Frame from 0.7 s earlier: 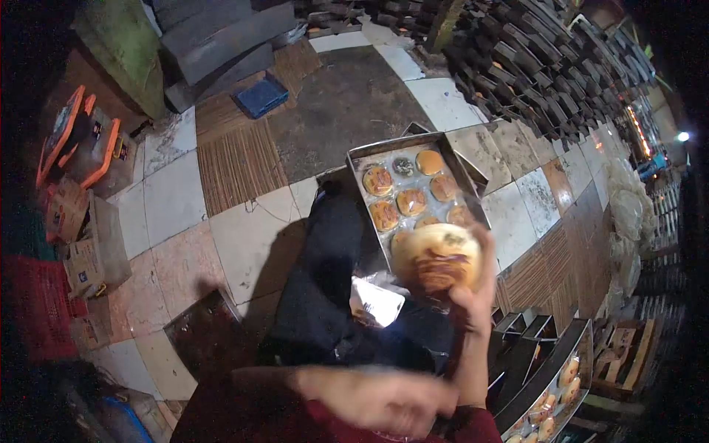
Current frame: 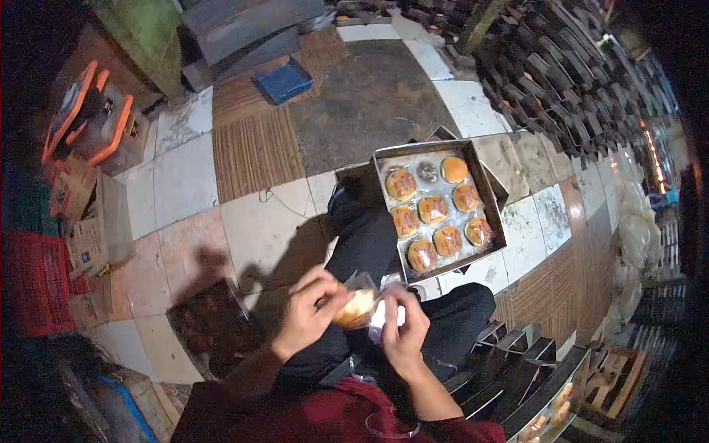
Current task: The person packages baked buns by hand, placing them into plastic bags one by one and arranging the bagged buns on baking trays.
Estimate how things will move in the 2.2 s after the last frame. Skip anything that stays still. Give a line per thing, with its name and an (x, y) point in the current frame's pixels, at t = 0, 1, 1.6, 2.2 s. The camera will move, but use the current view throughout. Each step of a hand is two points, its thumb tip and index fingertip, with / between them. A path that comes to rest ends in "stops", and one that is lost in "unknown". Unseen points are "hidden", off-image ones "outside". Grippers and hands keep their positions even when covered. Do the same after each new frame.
bun in clear plastic bag: (356, 308) (428, 185) (432, 171) (432, 171)
empty clear plastic bag: hidden hidden (381, 311) (384, 293)
left hand: (347, 297)/(340, 295) (303, 294)/(312, 269) (318, 290)/(303, 265) (312, 217)/(375, 233)
right hand: (393, 299)/(391, 292) (464, 197)/(498, 186) (372, 334)/(404, 305) (429, 320)/(422, 310)

